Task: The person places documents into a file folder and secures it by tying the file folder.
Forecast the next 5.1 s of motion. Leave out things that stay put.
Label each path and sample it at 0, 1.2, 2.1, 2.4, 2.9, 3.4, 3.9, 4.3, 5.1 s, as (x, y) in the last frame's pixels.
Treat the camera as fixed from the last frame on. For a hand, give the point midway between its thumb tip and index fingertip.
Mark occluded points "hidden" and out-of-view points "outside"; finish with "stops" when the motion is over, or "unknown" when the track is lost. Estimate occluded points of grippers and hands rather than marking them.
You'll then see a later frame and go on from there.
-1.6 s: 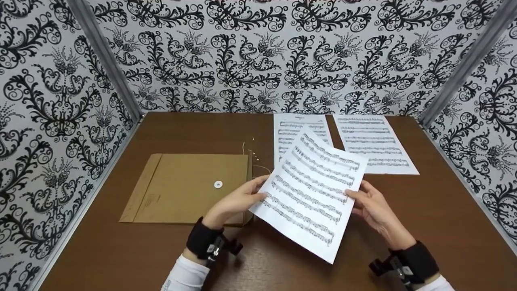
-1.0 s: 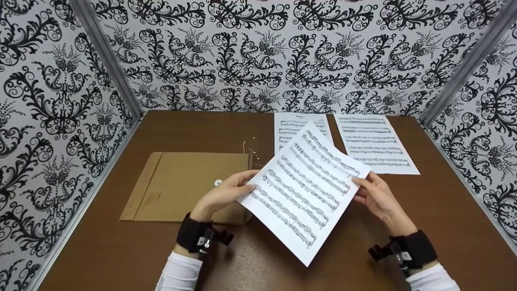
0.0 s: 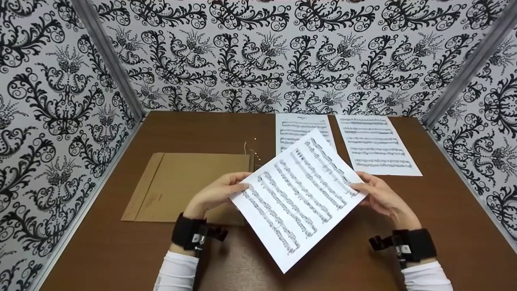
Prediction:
white sheet of music: (302, 196) (304, 193) (301, 170) (299, 169) (295, 172) (293, 177) (295, 181) stops
left hand: (257, 185) (258, 179) (264, 177) (265, 177) (257, 174) (252, 174) (254, 175) stops
right hand: (350, 183) (351, 180) (352, 174) (350, 173) (342, 176) (338, 189) (342, 187) (343, 177) (332, 175)

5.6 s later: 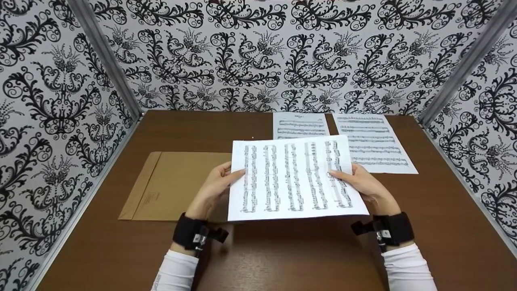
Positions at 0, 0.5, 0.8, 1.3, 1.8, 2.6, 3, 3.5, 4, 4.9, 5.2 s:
left hand: (247, 169) (241, 169) (243, 175) (249, 181) (254, 185) (250, 184) (249, 185) (248, 185) stops

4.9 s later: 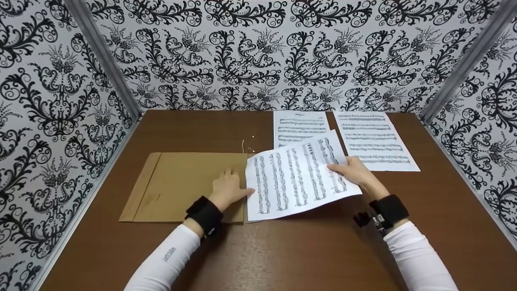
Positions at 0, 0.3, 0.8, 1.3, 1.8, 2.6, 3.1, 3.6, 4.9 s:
white sheet of music: (301, 178) (300, 178) (299, 178) (298, 178) (298, 179) (295, 174) (290, 178) (283, 176) (264, 181)
right hand: (330, 168) (328, 171) (329, 171) (329, 171) (328, 171) (326, 172) (322, 176) (319, 173) (291, 177)

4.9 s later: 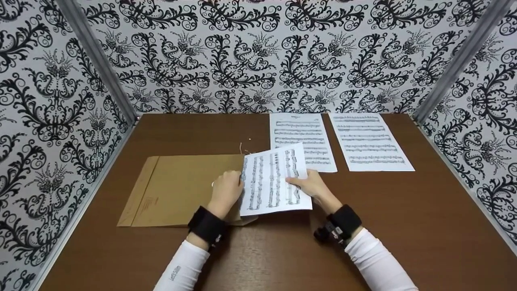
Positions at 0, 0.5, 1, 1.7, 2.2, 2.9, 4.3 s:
right hand: (288, 179) (280, 180) (275, 179) (269, 179) (268, 177) (274, 176) (265, 181)

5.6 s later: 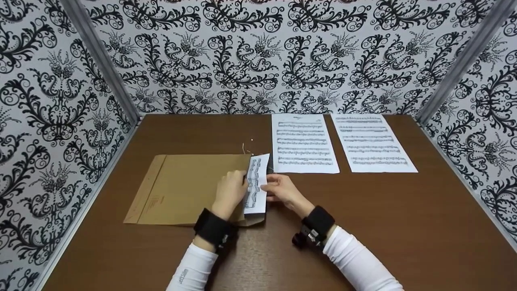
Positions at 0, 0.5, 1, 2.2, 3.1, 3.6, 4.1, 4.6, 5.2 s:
right hand: (262, 186) (263, 186) (255, 186) (246, 187) (239, 186) (240, 187) (247, 186) (254, 185) (266, 182)

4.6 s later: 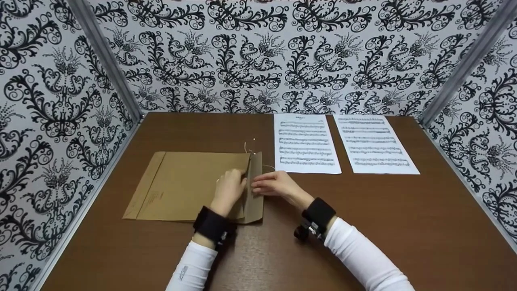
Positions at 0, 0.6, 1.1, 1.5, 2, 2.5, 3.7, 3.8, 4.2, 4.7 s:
white sheet of music with title: (305, 142) (305, 142) (305, 142) (305, 142) (305, 142) (305, 142) (308, 147) (308, 147) (310, 154) (312, 160)
left hand: (246, 178) (247, 188) (258, 175) (273, 177) (288, 182) (292, 182) (293, 191) (293, 192) (295, 199) (297, 209)
right hand: (256, 184) (268, 181) (296, 179) (318, 178) (333, 173) (329, 180) (332, 188) (331, 190) (335, 198) (338, 208)

